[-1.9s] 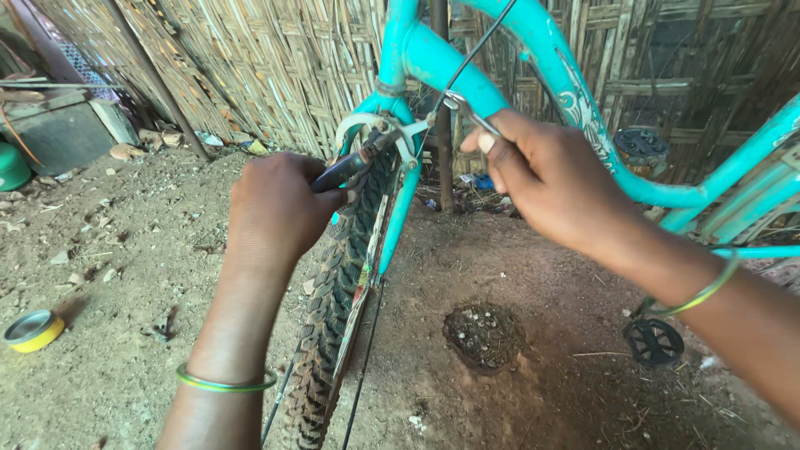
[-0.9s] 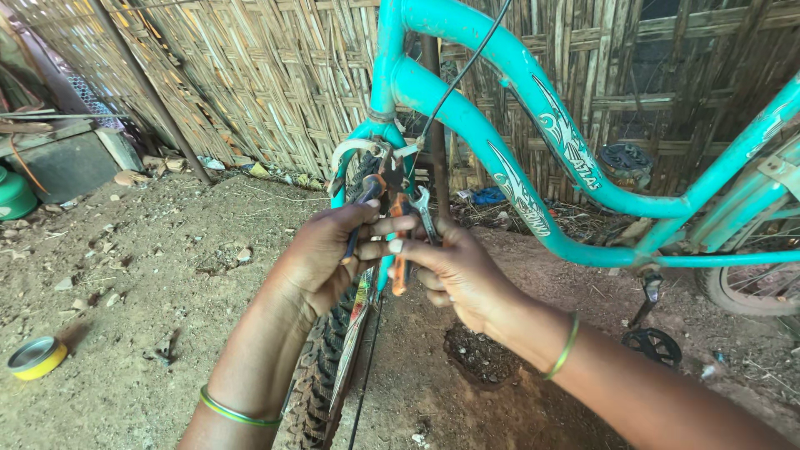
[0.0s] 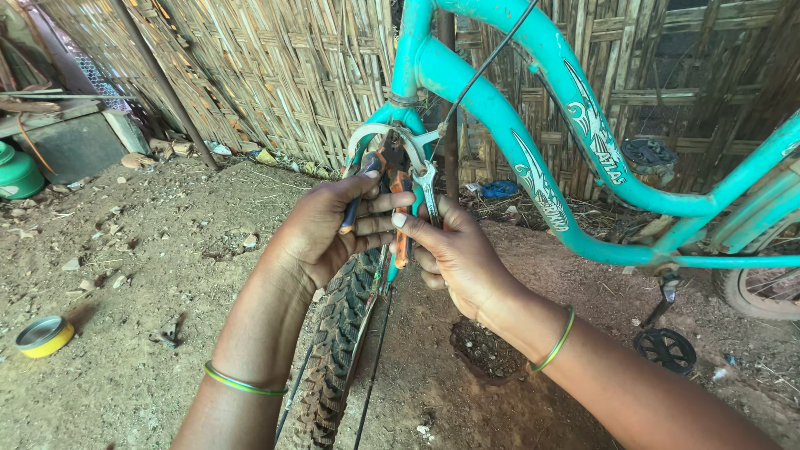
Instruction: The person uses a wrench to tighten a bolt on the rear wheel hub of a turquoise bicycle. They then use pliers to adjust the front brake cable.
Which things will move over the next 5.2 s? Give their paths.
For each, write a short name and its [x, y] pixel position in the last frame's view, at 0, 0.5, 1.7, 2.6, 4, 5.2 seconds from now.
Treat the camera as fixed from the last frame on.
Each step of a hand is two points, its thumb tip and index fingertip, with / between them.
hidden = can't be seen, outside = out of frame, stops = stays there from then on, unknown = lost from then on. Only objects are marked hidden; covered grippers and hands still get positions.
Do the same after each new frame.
pliers with orange and blue handles: [385, 185] [388, 182] [375, 191] [373, 194] [334, 163] [378, 172]
small silver wrench: [430, 200] [432, 194] [491, 230] [490, 255] [435, 181] [392, 151]
left hand: [367, 176]/[392, 185] [382, 185]/[391, 188] [370, 182]/[394, 211] [407, 201]/[396, 223] [317, 157]/[330, 172] [373, 173]/[359, 167]
right hand: [400, 221]/[404, 215] [401, 218]/[413, 218] [476, 242]/[471, 250] [476, 265]/[473, 276] [413, 201]/[395, 200] [369, 157]/[365, 174]

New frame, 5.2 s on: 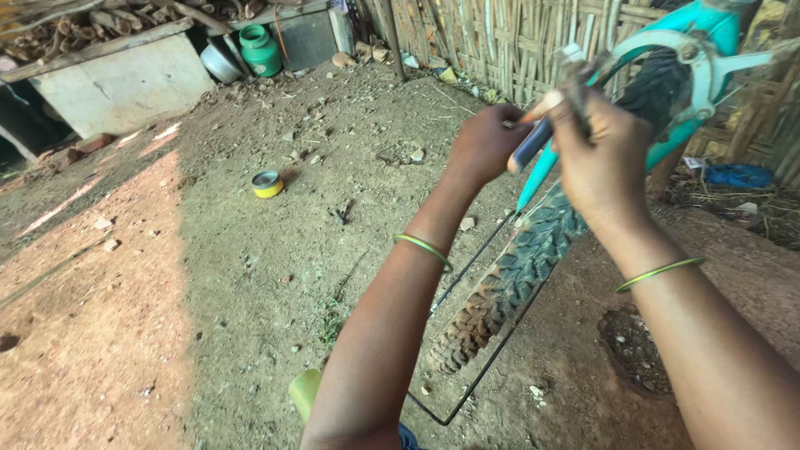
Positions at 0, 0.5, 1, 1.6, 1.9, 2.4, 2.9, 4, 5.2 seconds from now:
pliers with orange and blue handles: [544, 122] [543, 137] [494, 100] [494, 122] [533, 115] [542, 115] [528, 122] [512, 147] [505, 145]
small silver wrench: [579, 94] [596, 85] [631, 92] [605, 86] [606, 78] [600, 89] [583, 106] [567, 111] [562, 105]
left hand: [539, 121]/[523, 115] [571, 97]/[555, 153] [502, 103]/[506, 113] [516, 94]/[506, 129] [530, 89]/[531, 108] [532, 92]/[541, 108] [517, 95]/[524, 109] [531, 122]/[529, 135] [511, 125]/[517, 136]
right hand: [550, 97]/[537, 117] [572, 88]/[591, 88] [598, 96]/[589, 104] [586, 98]/[585, 97] [579, 98]/[579, 102] [571, 102]/[573, 110] [568, 124]/[568, 116] [551, 134]/[559, 120] [549, 130]/[555, 115]

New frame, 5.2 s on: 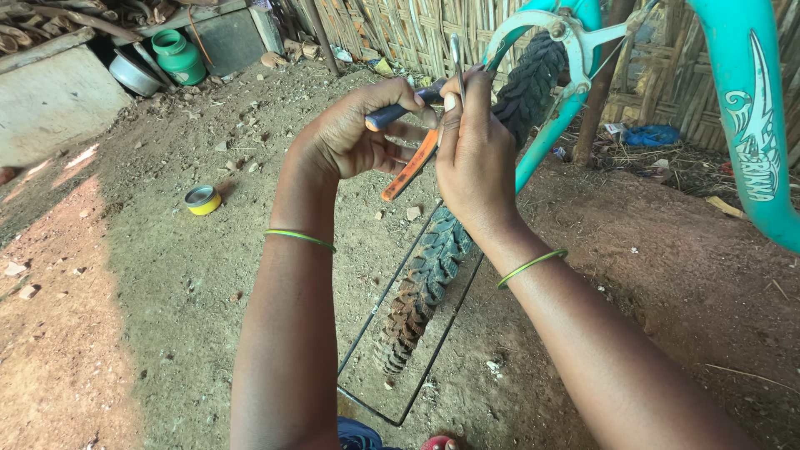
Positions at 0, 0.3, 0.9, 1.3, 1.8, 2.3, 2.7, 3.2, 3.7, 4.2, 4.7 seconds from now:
pliers with orange and blue handles: [415, 122] [424, 138] [431, 143] [447, 144] [446, 132] [447, 115] [442, 115] [406, 127] [388, 67] [386, 64] [408, 74]
small silver wrench: [460, 77] [473, 71] [481, 69] [492, 75] [490, 72] [492, 80] [476, 76] [452, 94] [471, 75] [457, 88] [483, 73]
left hand: [413, 101]/[428, 112] [436, 123]/[443, 133] [454, 136]/[453, 143] [457, 125]/[458, 151] [452, 150]/[461, 138] [440, 134]/[445, 125] [422, 140]/[428, 117] [382, 135]/[391, 128] [383, 95]/[378, 51] [394, 42]/[388, 22] [398, 126]/[408, 109]
right hand: [452, 104]/[454, 89] [461, 97]/[460, 91] [468, 84]/[468, 91] [474, 87]/[472, 90] [478, 86]/[472, 90] [480, 90]/[476, 88] [467, 92]/[463, 88] [463, 118]/[462, 99] [465, 102]/[466, 96] [453, 115]/[448, 104] [457, 95]/[453, 96]

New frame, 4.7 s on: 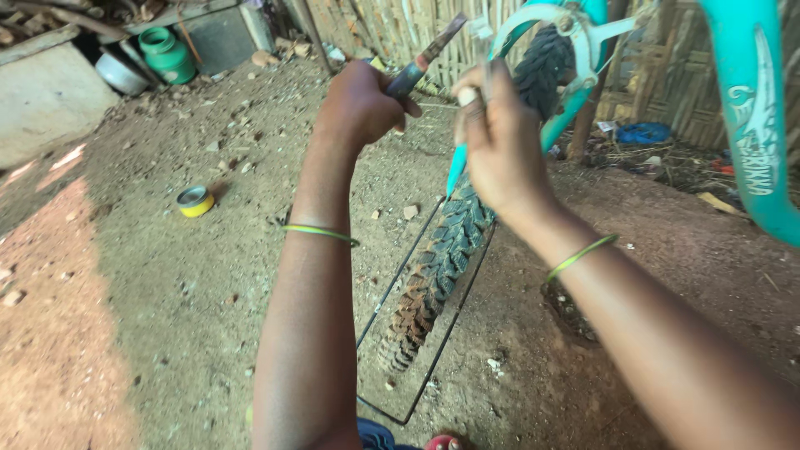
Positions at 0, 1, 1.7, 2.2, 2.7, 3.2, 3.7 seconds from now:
pliers with orange and blue handles: [410, 72] [399, 66] [430, 51] [463, 41] [464, 78] [424, 100] [421, 114]
small silver wrench: [488, 72] [532, 85] [474, 83] [493, 69] [518, 50] [543, 43] [530, 54]
left hand: [400, 123]/[410, 107] [405, 90]/[395, 87] [426, 50]/[437, 66] [450, 52]/[455, 60] [487, 24]/[506, 43] [451, 74]/[450, 92] [448, 95]/[444, 113]
right hand: [462, 94]/[458, 94] [557, 101]/[533, 74] [452, 98]/[456, 116] [470, 89]/[478, 99] [467, 72]/[482, 78] [526, 42]/[518, 37] [510, 61]/[505, 62]

